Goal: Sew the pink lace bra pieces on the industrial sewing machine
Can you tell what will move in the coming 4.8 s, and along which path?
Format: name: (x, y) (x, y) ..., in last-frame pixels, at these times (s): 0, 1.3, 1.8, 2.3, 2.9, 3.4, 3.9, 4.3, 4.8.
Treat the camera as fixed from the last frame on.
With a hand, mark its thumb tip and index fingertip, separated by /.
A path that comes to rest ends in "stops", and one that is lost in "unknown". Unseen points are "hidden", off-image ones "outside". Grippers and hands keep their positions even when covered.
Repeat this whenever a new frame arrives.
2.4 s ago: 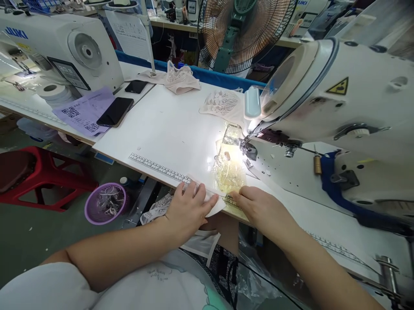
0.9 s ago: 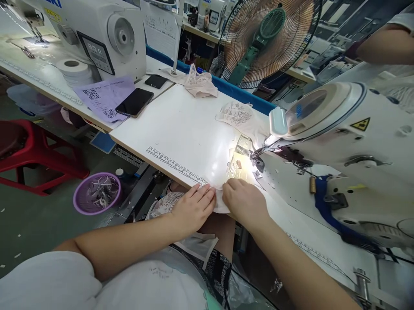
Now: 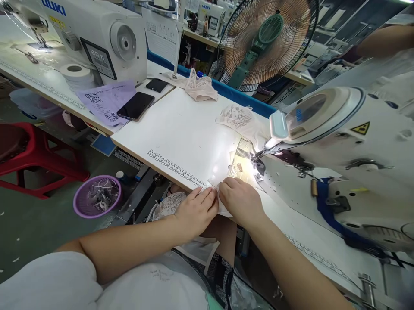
pink lace bra piece: (194, 237) (203, 231) (188, 228) (208, 100) (188, 128) (189, 134) (190, 132) (192, 130) (197, 131)
left hand: (213, 213)/(218, 198) (210, 204)/(215, 185) (169, 206)/(168, 207) (177, 109)/(192, 101) (241, 166)/(246, 169) (241, 174)/(244, 162) (251, 177)/(238, 164) (253, 171)/(243, 160) (251, 173)/(249, 160)
right hand: (230, 186)/(229, 194) (217, 185)/(213, 183) (234, 213)/(225, 217) (261, 158)/(255, 149) (252, 180)/(246, 184) (256, 182)/(248, 178) (256, 180)/(252, 174) stops

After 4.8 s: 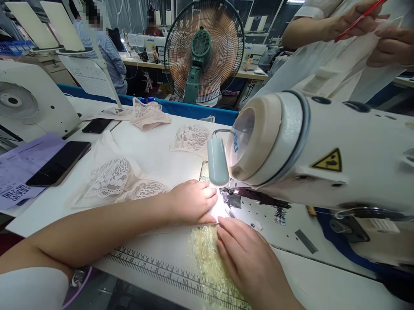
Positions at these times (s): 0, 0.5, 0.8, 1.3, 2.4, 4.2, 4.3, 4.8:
pink lace bra piece: (133, 185) (128, 197) (129, 196) (130, 193) (136, 186) (138, 177) (140, 177) (146, 176)
left hand: (218, 223)/(215, 199) (225, 221)/(215, 202) (221, 219)/(215, 199) (220, 212)/(214, 197) (214, 219)/(219, 216) (207, 190)/(207, 194) (206, 190)/(206, 195) (204, 189)/(208, 193)
right hand: (224, 240)/(215, 229) (227, 241)/(220, 232) (227, 241)/(219, 232) (227, 241)/(220, 231) (225, 241)/(216, 226) (219, 246)/(213, 232) (218, 246)/(213, 232) (218, 257)/(211, 234)

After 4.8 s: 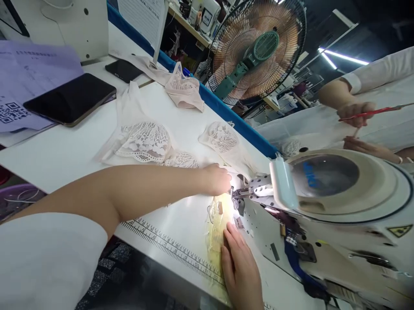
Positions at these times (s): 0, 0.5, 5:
pink lace bra piece: (162, 152) (159, 152) (220, 153)
left hand: (220, 188)/(220, 191) (185, 198)/(189, 192) (83, 125)/(42, 97)

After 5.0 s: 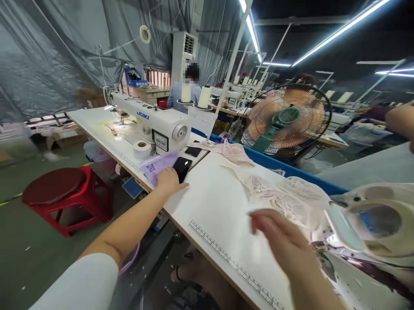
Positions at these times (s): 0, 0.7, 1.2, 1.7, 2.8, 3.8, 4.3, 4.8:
large black smartphone: (181, 170) (218, 192) (249, 233) (248, 234) (259, 233) stops
pink lace bra piece: hidden outside outside (284, 193) (282, 236) (304, 253) (250, 283) (256, 292)
left hand: (186, 182)/(170, 170) (215, 202)/(202, 184) (233, 177)/(220, 161) (268, 171)/(263, 163) (233, 194)/(257, 198) (247, 197)/(250, 192) outside/(237, 275) outside

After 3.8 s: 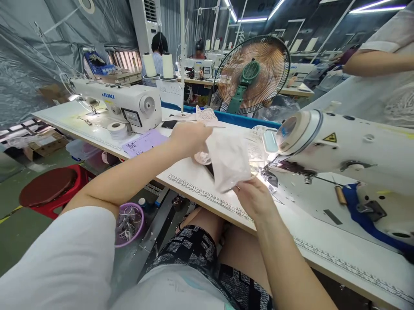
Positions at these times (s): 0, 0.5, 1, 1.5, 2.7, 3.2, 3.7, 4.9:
pink lace bra piece: (223, 155) (207, 195) (211, 199) (213, 217) (223, 222) (224, 222) (224, 220) (229, 217)
left hand: (197, 138)/(202, 136) (189, 221)/(203, 198) (221, 218)/(222, 211) (235, 213)/(226, 214) (212, 216)/(221, 207) (213, 216)/(222, 207) (211, 214)/(221, 205) (221, 213)/(226, 205)
right hand: (236, 179)/(234, 178) (236, 204)/(235, 206) (265, 223)/(254, 220) (240, 225)/(244, 209) (235, 219)/(234, 213) stops

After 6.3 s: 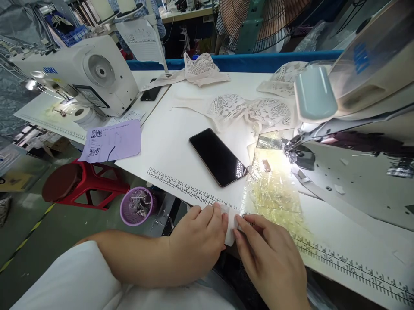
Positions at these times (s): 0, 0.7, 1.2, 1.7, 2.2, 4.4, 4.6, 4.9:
pink lace bra piece: (229, 226) (231, 225) (232, 219) (231, 220) (223, 226) outside (199, 297) (220, 301)
right hand: (238, 231)/(236, 219) (239, 230)/(237, 217) (239, 231)/(236, 217) (242, 233)/(238, 219) (214, 240)/(216, 215) outside outside/(223, 302) outside/(224, 279)

